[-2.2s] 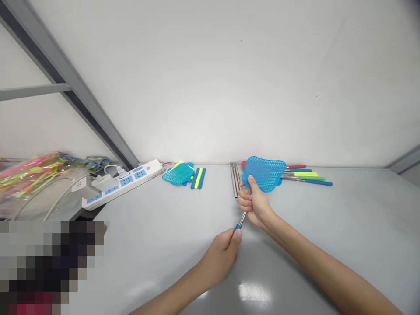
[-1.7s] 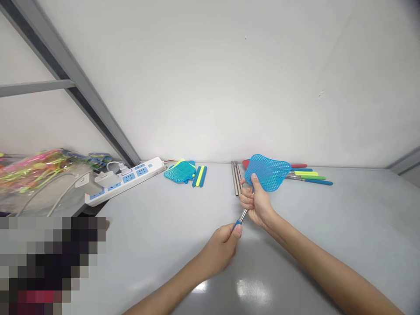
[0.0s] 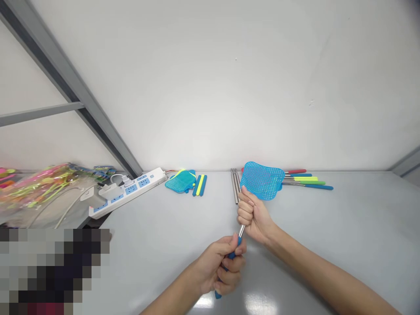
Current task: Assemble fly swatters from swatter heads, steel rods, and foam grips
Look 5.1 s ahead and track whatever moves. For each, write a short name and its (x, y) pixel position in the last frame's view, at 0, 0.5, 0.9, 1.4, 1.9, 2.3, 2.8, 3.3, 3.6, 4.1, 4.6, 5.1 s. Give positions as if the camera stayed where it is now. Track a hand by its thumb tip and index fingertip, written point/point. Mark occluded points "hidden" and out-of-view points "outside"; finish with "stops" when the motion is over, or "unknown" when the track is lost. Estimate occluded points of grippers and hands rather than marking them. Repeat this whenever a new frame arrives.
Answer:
blue fly swatter with steel rod and blue foam grip: (248, 210) (249, 210) (245, 213) (211, 194) (192, 204) (191, 215) (189, 215) (193, 217) (193, 218) (192, 219) (199, 205) (215, 214)
left hand: (237, 235)/(236, 255) (236, 232)/(235, 252) (236, 227)/(241, 243) (220, 211)/(221, 200) (189, 194)/(198, 190) (178, 200)/(193, 199) (173, 202)/(187, 203) (179, 204)/(188, 211) (180, 205)/(191, 212) (179, 206)/(190, 214) (184, 201)/(197, 196) (204, 206)/(219, 201)
right hand: (244, 187)/(252, 206) (243, 188)/(250, 206) (239, 189)/(246, 207) (228, 201)/(221, 211) (217, 222)/(210, 234) (214, 238)/(211, 243) (215, 232)/(211, 244) (216, 232)/(215, 245) (217, 232)/(217, 244) (217, 232)/(215, 244) (230, 213)/(222, 218) (229, 233)/(216, 206)

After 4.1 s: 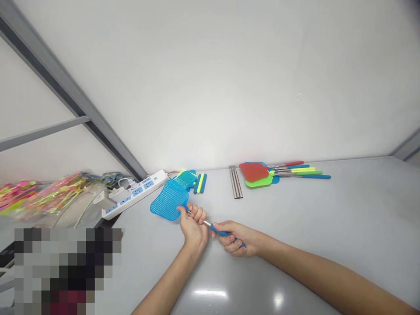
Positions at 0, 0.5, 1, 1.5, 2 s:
blue fly swatter with steel rod and blue foam grip: (192, 214) (198, 202) (213, 209) (217, 205) (220, 206)
left hand: (180, 204)/(190, 210) (183, 199)/(195, 193) (202, 202)/(217, 197) (207, 204)/(220, 194) (215, 205)/(223, 195)
right hand: (216, 226)/(214, 236) (227, 207)/(219, 212) (226, 225)/(213, 202) (224, 211)/(218, 204) (226, 206)/(223, 208)

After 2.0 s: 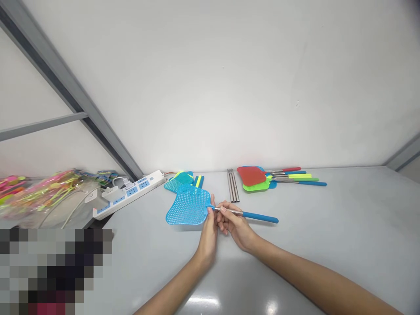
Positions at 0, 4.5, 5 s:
blue fly swatter with steel rod and blue foam grip: (217, 208) (226, 204) (227, 204)
right hand: (223, 209)/(219, 211) (234, 202)/(230, 203) (234, 202)/(229, 203)

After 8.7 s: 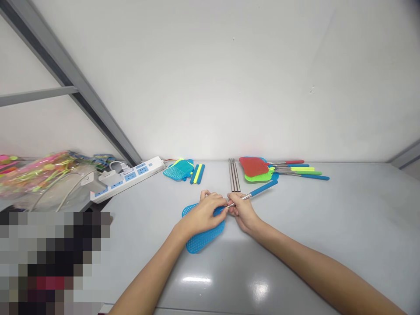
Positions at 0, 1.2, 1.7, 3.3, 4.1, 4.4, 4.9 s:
blue fly swatter with steel rod and blue foam grip: (227, 207) (228, 207) (228, 201) (231, 198) (229, 198) stops
left hand: (226, 210)/(227, 214) (229, 209)/(227, 216) (227, 202)/(232, 200) (222, 194)/(234, 205) unknown
right hand: (228, 195)/(232, 202) (229, 194)/(232, 203) (234, 188)/(234, 198) (240, 187)/(235, 195) (237, 188)/(231, 196) (239, 185)/(233, 195) (238, 182)/(235, 193)

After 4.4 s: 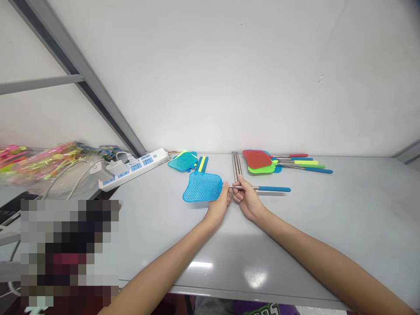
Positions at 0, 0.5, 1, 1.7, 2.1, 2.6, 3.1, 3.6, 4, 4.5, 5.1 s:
left hand: (229, 181)/(229, 193) (227, 179)/(227, 192) (226, 179)/(226, 190) (225, 180)/(225, 193) (228, 181)/(226, 192) (231, 184)/(232, 196) (230, 183)/(231, 198) (227, 183)/(229, 200) (226, 183)/(227, 200) stops
right hand: (242, 175)/(236, 185) (241, 172)/(238, 183) (242, 172)/(239, 183) (244, 176)/(237, 186) (244, 176)/(237, 185) (242, 177)/(233, 187) (240, 178)/(234, 188) (234, 182)/(233, 195) (229, 186)/(232, 197) (230, 187)/(235, 194) (229, 188)/(235, 195)

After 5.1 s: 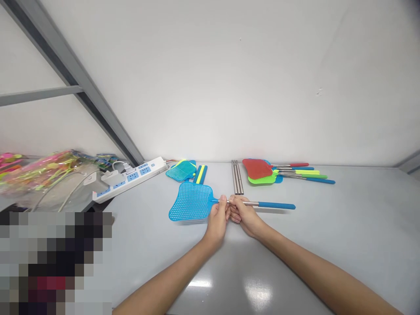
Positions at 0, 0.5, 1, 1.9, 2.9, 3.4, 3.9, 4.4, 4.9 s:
left hand: (224, 196)/(226, 216) (223, 194)/(228, 217) (228, 196)/(228, 218) (233, 198)/(233, 219) (225, 195)/(234, 216) (231, 198)/(237, 218) (237, 201)/(235, 218) (234, 200)/(232, 225) (233, 201)/(230, 223)
right hand: (229, 200)/(235, 208) (231, 198)/(238, 208) (238, 200)/(245, 211) (237, 202)/(237, 217) (242, 199)/(243, 216) (244, 197)/(244, 216) (240, 200)/(242, 218) (235, 205)/(239, 222) (236, 205)/(241, 222)

